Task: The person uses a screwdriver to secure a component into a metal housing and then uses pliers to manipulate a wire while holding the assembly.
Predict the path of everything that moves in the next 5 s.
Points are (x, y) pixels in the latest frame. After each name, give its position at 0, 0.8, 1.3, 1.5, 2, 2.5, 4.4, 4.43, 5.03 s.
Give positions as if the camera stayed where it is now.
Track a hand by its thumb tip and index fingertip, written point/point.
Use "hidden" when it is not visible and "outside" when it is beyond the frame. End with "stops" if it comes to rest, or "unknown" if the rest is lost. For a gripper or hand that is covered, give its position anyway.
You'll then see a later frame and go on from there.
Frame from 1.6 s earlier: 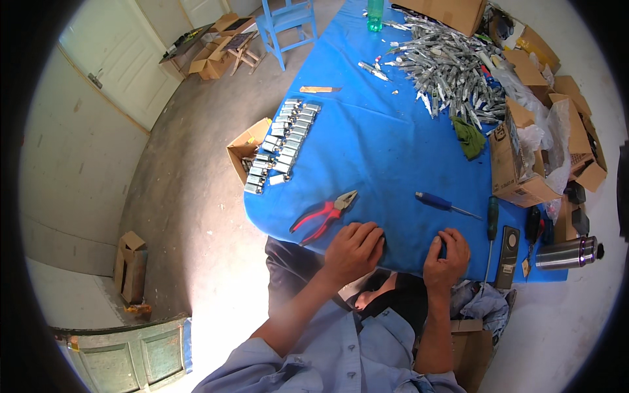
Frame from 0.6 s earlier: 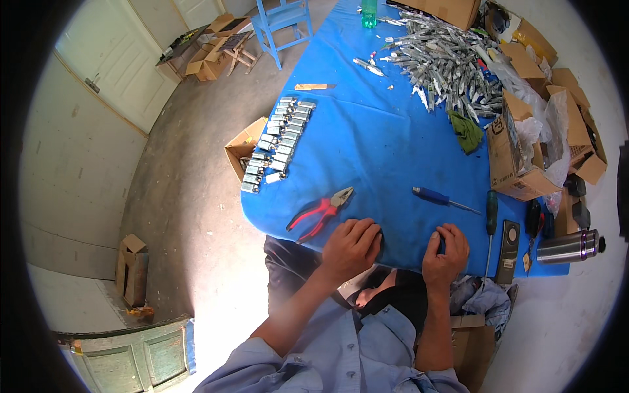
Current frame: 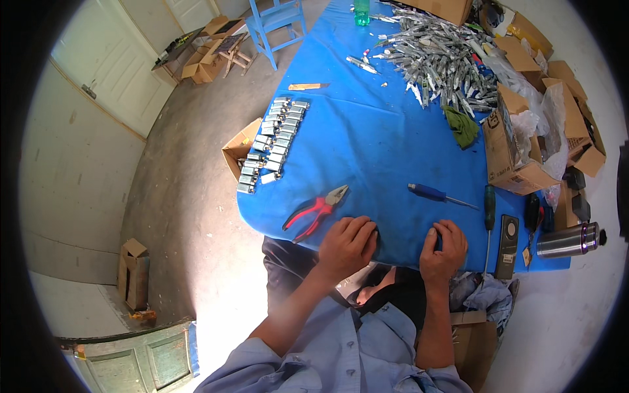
left hand: (371, 234)/(373, 225) (367, 232)/(371, 224) (367, 232)/(370, 225) (367, 231)/(370, 225) (368, 232)/(368, 224) (332, 218)/(325, 206) (320, 204)/(314, 201) stops

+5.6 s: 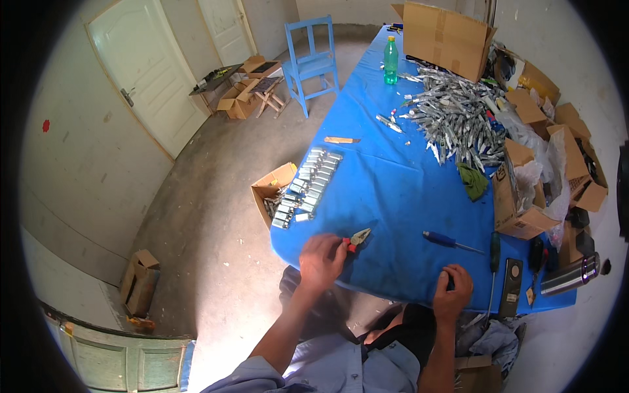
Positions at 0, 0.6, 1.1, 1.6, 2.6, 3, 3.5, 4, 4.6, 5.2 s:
small silver metal piece: hidden hidden hidden hidden hidden (432, 149) (441, 183) (467, 256) (473, 275) (473, 371)
left hand: (344, 244)/(339, 241) (343, 244)/(338, 241) (343, 244)/(339, 240) (343, 245)/(339, 241) (334, 249)/(333, 244) (333, 253)/(333, 247) (335, 247)/(335, 242) (334, 241)/(333, 237) (331, 238)/(329, 234) (322, 231)/(319, 225)
right hand: (445, 275)/(447, 272) (469, 291)/(483, 251) (460, 372)/(509, 340) (526, 348)/(540, 275) (441, 172)/(442, 171) (432, 154)/(438, 158) (437, 192)/(442, 184) (461, 260)/(471, 251) (463, 281)/(474, 273) (467, 372)/(472, 371)

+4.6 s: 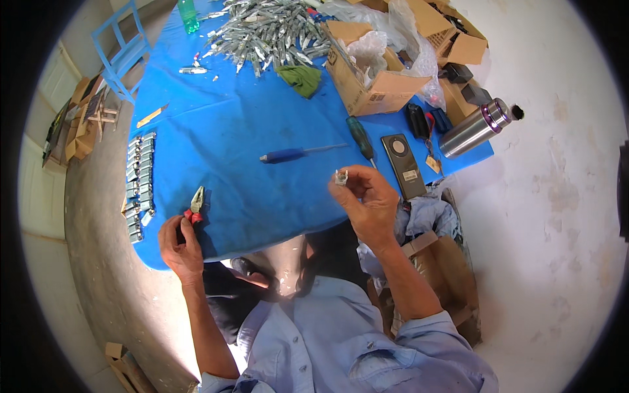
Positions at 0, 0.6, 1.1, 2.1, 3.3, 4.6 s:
small silver metal piece: (341, 177) (423, 255) hidden hidden hidden hidden
left hand: (183, 220)/(180, 217) (175, 218)/(171, 214) (170, 217)/(163, 212) (176, 222)/(174, 219) (183, 223)/(180, 220) (192, 230)/(190, 226)
right hand: (332, 189)/(341, 174) (418, 260)/(423, 256) (375, 290)/(370, 297) (379, 288)/(374, 297) (378, 285)/(376, 292) (265, 77)/(273, 81)

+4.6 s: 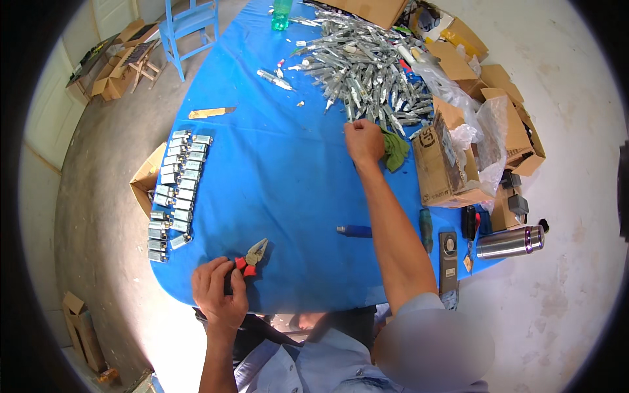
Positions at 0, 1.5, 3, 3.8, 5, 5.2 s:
long silver metal housing: (351, 114) (299, 286) (299, 287) (297, 287) (292, 291) (291, 290)
left hand: (232, 271)/(230, 265) (276, 293)/(276, 281) (237, 304)/(233, 296) (238, 309)/(236, 302) (236, 294)/(222, 279) (236, 286)/(217, 266)
right hand: (348, 123)/(353, 129) (321, 300)/(321, 301) (347, 298)/(350, 295) (306, 297)/(310, 292) (302, 302)/(307, 298) (302, 302)/(308, 297)

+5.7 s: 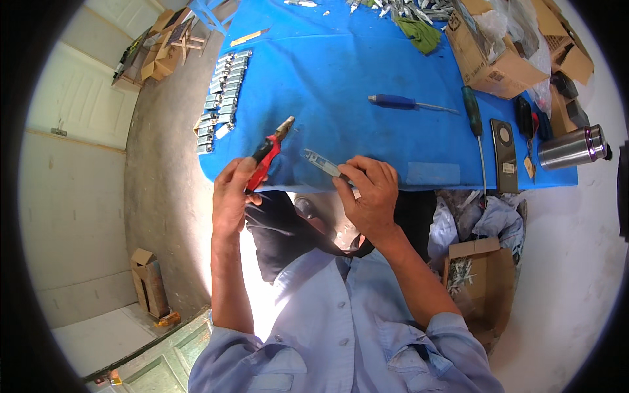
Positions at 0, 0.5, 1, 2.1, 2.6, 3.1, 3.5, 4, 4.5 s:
red and black pliers: (267, 151) (270, 191) (313, 219) (274, 158) (329, 201) (330, 207) (329, 217) (334, 205) (352, 208)
long silver metal housing: (328, 167) (338, 168) (346, 174) (362, 162) (366, 167) (357, 176) (349, 184) (347, 170) (369, 178)
left hand: (249, 161)/(258, 168) (268, 223)/(283, 203) (320, 249)/(321, 222) (279, 179)/(276, 172) (329, 226)/(327, 209) (333, 235)/(328, 220) (338, 237)/(340, 228) (338, 215)/(346, 215) (350, 218)/(354, 216)
right hand: (340, 180)/(343, 171) (350, 181)/(353, 170) (358, 187)/(361, 176) (368, 176)/(375, 164) (375, 181)/(376, 174) (365, 191)/(369, 179) (358, 194)/(360, 182) (347, 224)/(337, 215) (353, 232)/(344, 211)

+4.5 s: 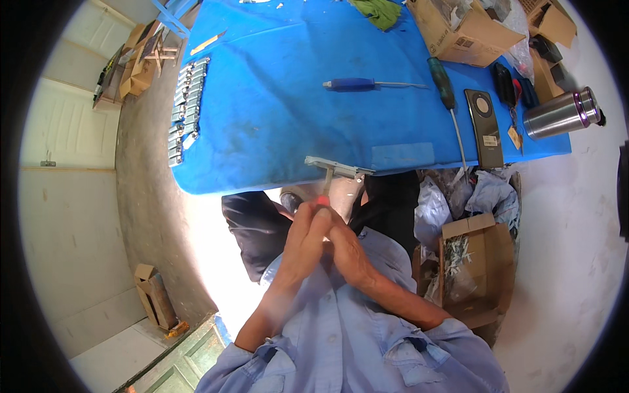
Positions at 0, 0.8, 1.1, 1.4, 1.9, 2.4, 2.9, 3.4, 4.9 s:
red and black pliers: (322, 200) (323, 201) (320, 204) (314, 206) (308, 207) (330, 202) (338, 201) stops
green-handled screwdriver: (450, 107) (450, 107) (450, 107) (450, 107) (438, 107) (258, 207) (270, 241) (268, 241) (258, 227)
long silver metal housing: (338, 167) (325, 166) (316, 166) (311, 166) (302, 167) (326, 162) stops
left hand: (322, 211)/(328, 208) (332, 202)/(334, 204) (321, 223)/(313, 221) (403, 125)/(423, 114) (419, 90)/(438, 90) (249, 232)/(241, 202) (260, 266)/(261, 242) (262, 266)/(259, 238) (248, 249)/(247, 223)
right hand: (327, 225)/(316, 204) (321, 237)/(318, 208) (317, 226)/(320, 210) (311, 226)/(318, 217) (310, 230)/(316, 211) (319, 222)/(324, 208) (322, 221)/(332, 220) (323, 223)/(330, 223) (327, 228)/(327, 214)

